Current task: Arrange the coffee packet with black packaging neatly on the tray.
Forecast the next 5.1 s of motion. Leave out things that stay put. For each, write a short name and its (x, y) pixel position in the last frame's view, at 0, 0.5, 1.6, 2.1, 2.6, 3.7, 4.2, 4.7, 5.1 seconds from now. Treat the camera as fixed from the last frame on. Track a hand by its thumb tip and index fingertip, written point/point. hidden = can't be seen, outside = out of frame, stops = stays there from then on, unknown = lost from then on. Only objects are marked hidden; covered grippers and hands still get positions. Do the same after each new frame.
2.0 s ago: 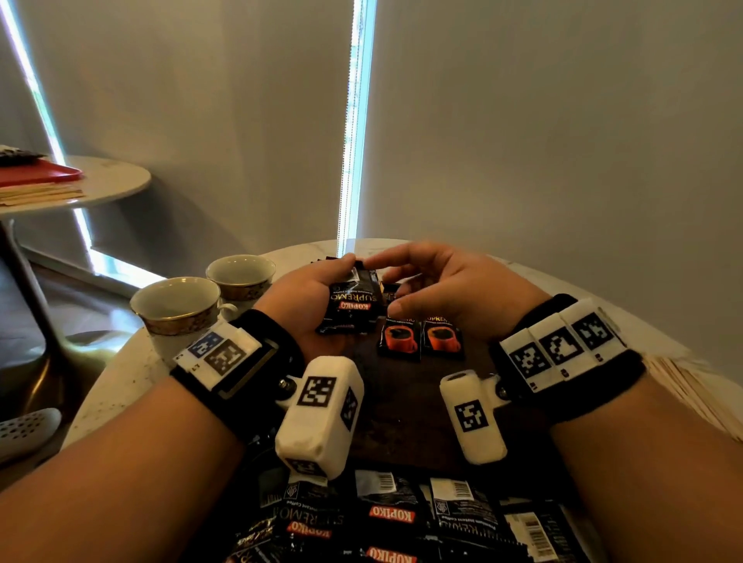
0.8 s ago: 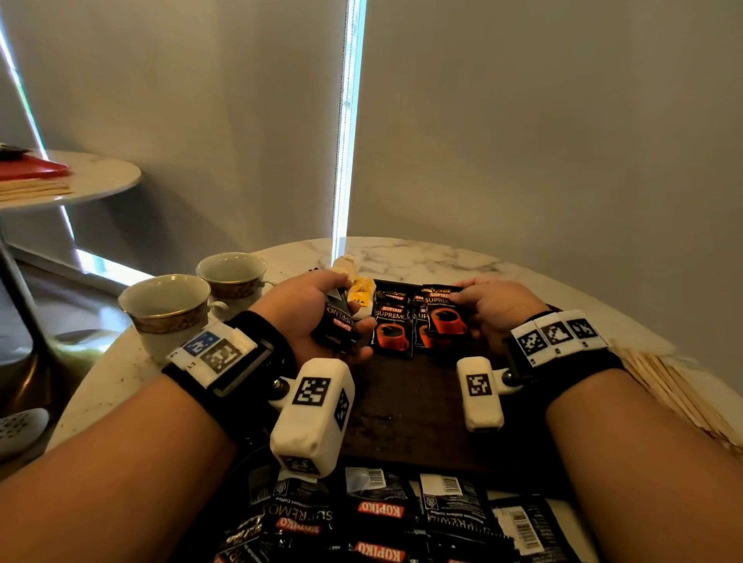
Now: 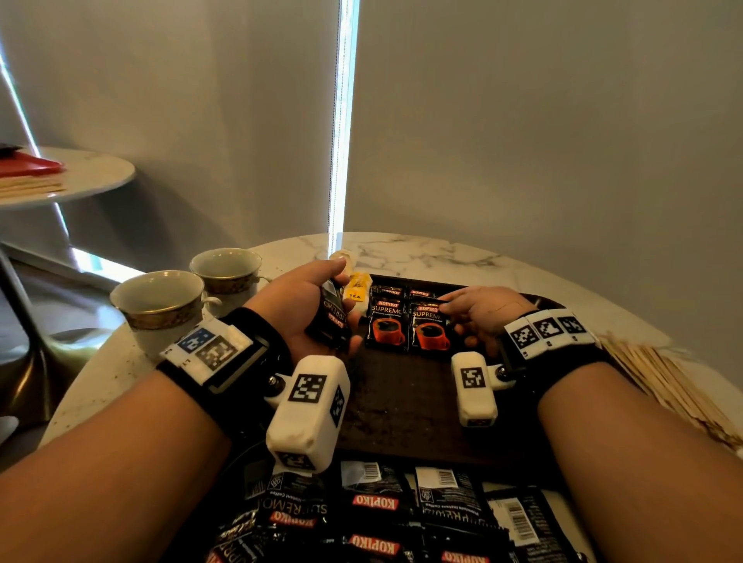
stack of black coffee packets: (331, 313) (330, 315) (335, 303) (333, 309) (333, 318) (333, 326) stops
black Kopiko coffee packet: hidden hidden (351, 285) (369, 267) (378, 285) (388, 331) (387, 328) (388, 329) (387, 335)
left hand: (347, 264)/(354, 284) (339, 279)/(355, 282) (342, 271)/(362, 277) (345, 256)/(365, 272) (363, 281)/(372, 273) (337, 304)/(358, 287) (345, 306)/(367, 292) stops
right hand: (443, 312)/(438, 307) (442, 314)/(438, 310) (385, 309)/(362, 283) (386, 258)/(385, 257) (394, 254)/(395, 259) (411, 308)/(408, 304) (413, 306)/(406, 305) (412, 308)/(406, 305) (412, 302)/(408, 300)

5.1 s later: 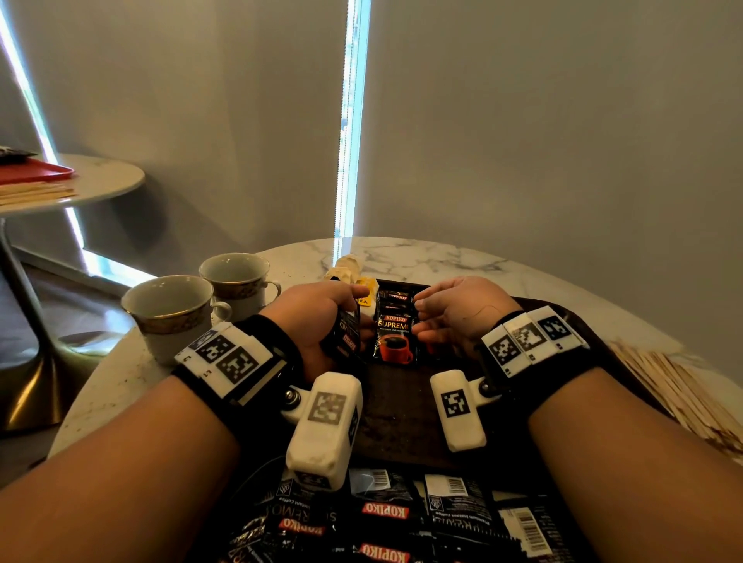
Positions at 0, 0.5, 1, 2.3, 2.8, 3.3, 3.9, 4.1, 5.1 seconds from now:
stack of black coffee packets: (345, 332) (350, 299) (346, 309) (331, 301) (341, 300) (345, 309) (350, 327) (351, 327) (352, 299)
black Kopiko coffee packet: hidden (359, 287) (363, 284) (441, 323) (440, 344) (439, 347) (438, 354) stops
left hand: (351, 310)/(371, 295) (355, 279)/(368, 276) (358, 280)/(375, 291) (325, 271)/(361, 268) (333, 279)/(361, 263) (341, 288)/(365, 274) (347, 299)/(375, 291) (352, 300)/(378, 293) (354, 280)/(371, 271)
right hand: (419, 307)/(415, 305) (398, 299)/(385, 278) (386, 304)/(376, 291) (456, 300)/(449, 296) (457, 321)/(451, 318) (453, 323)/(462, 318) (448, 292)/(455, 311) (446, 289)/(454, 307) (388, 328)/(373, 299)

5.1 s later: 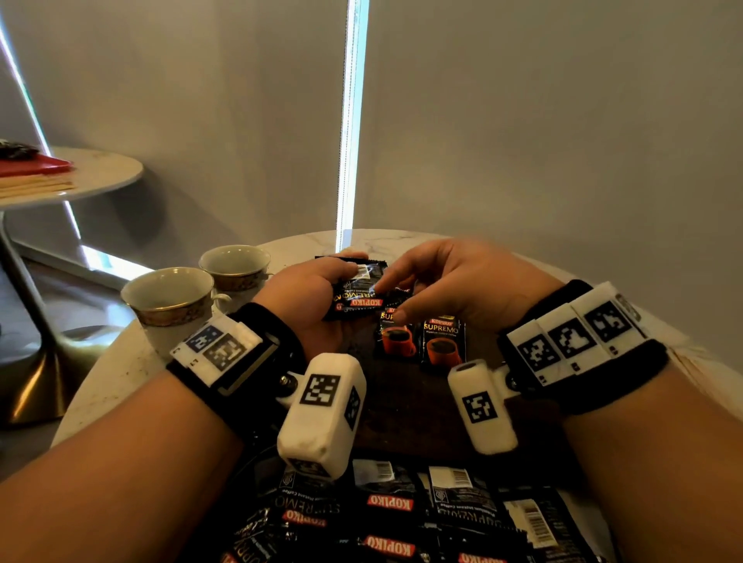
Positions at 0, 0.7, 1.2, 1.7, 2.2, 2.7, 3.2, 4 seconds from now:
stack of black coffee packets: (354, 290) (335, 304) (332, 313) (335, 321) (338, 339) (341, 352) stops
black Kopiko coffee packet: (363, 286) (383, 270) (402, 325) (398, 336) (398, 337) (400, 339) (397, 343) (397, 347)
left hand: (356, 272)/(374, 263) (344, 259)/(365, 279) (341, 292)/(361, 283) (350, 297)/(370, 285) (350, 320)/(378, 301) (356, 332)/(387, 326) (357, 333)/(382, 327) (357, 321)/(384, 313)
right hand: (391, 320)/(375, 290) (408, 261)/(415, 253) (421, 298)/(419, 292) (419, 308)/(417, 301) (420, 312)/(417, 306) (423, 311)/(418, 306) (435, 279)/(440, 289) (442, 278)/(453, 302)

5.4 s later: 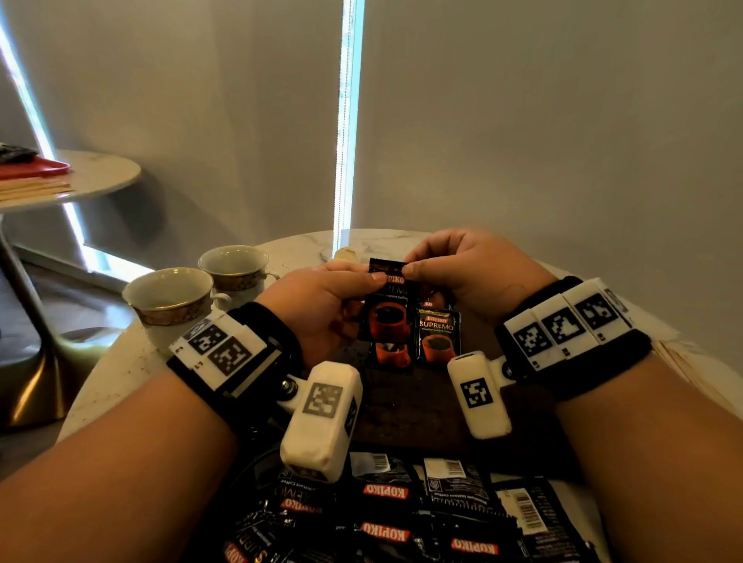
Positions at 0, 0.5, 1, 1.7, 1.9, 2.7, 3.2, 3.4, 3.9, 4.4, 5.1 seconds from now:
black Kopiko coffee packet: (389, 302) (440, 328) (434, 344) (437, 351) stops
bunch of black coffee packets: (453, 486) (453, 486) (453, 486) (453, 486) (453, 486) (453, 486) (453, 486) (453, 486) (453, 486) (453, 486) (471, 467)
left hand: (387, 284)/(380, 284) (369, 272)/(376, 291) (387, 295)/(395, 319) (381, 296)/(385, 312) (386, 305)/(388, 324) (363, 283)/(371, 294) (366, 286)/(383, 303) (362, 282)/(380, 303) (345, 255)/(364, 276) (344, 191)/(374, 208) (372, 253)/(410, 263)
right hand: (404, 275)/(404, 273) (452, 304)/(445, 305) (451, 321)/(447, 317) (445, 305)/(457, 325) (438, 301)/(452, 335) (453, 264)/(451, 290) (454, 262)/(450, 288) (454, 260)/(451, 284) (430, 221)/(440, 244) (414, 410)/(422, 389) (467, 517)/(436, 470)

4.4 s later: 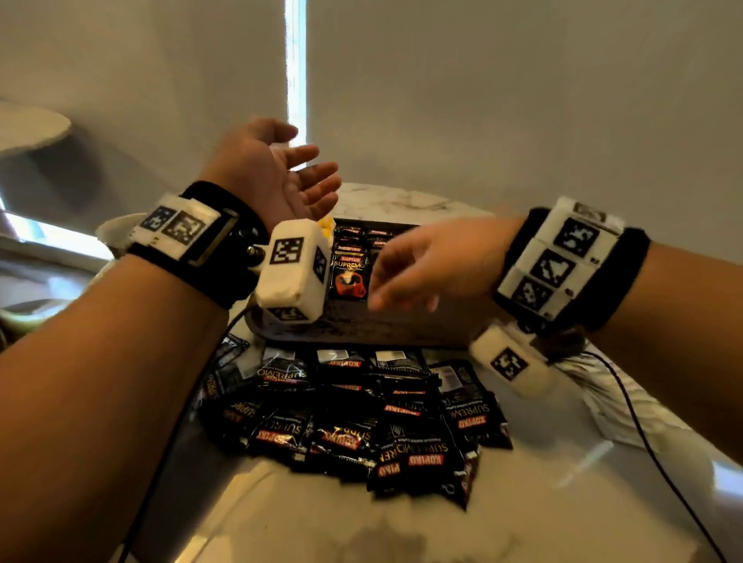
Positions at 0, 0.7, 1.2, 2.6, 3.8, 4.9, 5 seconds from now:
bunch of black coffee packets: (397, 366) (410, 352) (410, 237) (332, 242) (339, 236) (372, 250) (366, 251)
black Kopiko coffee packet: (464, 400) (464, 400) (464, 400) (476, 374) hidden hidden hidden
black Kopiko coffee packet: hidden hidden hidden hidden (468, 402) (406, 223) (377, 244)
left hand: (298, 134)/(325, 151) (325, 188)/(358, 199) (349, 199)/(371, 228) (334, 217)/(344, 202) (352, 220)/(357, 196) (388, 212)/(401, 214) (389, 204)/(401, 217)
right hand: (363, 305)/(372, 297) (403, 377)/(383, 354) (431, 235)/(408, 218) (474, 410)/(461, 393) (472, 420)/(457, 383) (412, 214)/(408, 219) (372, 238)/(369, 239)

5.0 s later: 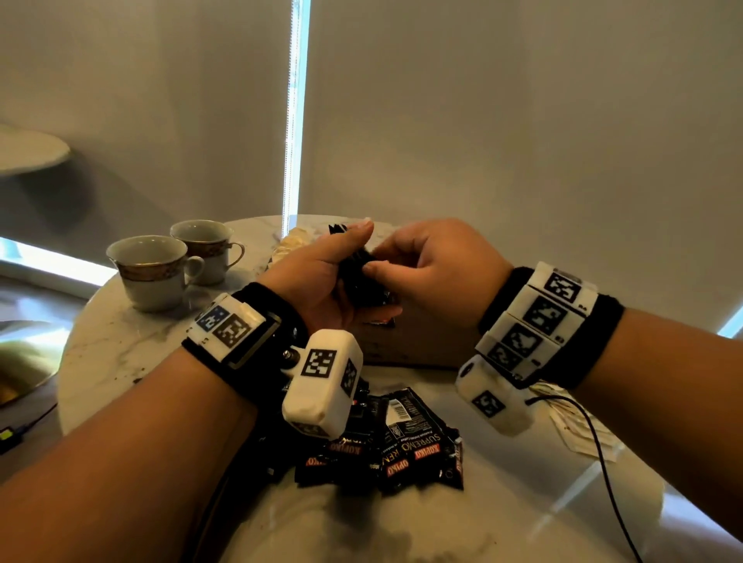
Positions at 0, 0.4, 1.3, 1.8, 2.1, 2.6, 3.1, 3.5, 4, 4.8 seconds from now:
bunch of black coffee packets: (358, 276) (314, 249) (318, 257) (321, 262) (322, 264) (346, 274) (340, 274) (336, 250) (306, 243) (333, 272)
pair of black Kopiko coffee packets: (411, 436) (404, 447) (418, 425) (419, 389) (431, 357) (396, 238) (420, 215) (343, 239) hidden hidden
black Kopiko coffee packet: hidden hidden hidden (427, 438) (427, 438) (427, 438) (427, 438) (427, 438) (433, 423) (343, 247)
left hand: (381, 235)/(389, 247) (319, 213)/(332, 229) (324, 220)/(331, 227) (325, 222)/(334, 230) (329, 224)/(336, 234) (361, 213)/(380, 246) (354, 235)/(357, 236) (339, 211)/(363, 234) (311, 222)/(319, 223) (341, 218)/(382, 237)
right hand: (366, 263)/(363, 264) (406, 462)/(396, 402) (426, 462)/(401, 400) (431, 391)/(385, 379) (454, 354)/(410, 347) (414, 249)/(385, 225) (430, 220)/(410, 192) (347, 265)/(347, 217) (433, 451)/(421, 416) (367, 258)/(352, 253)

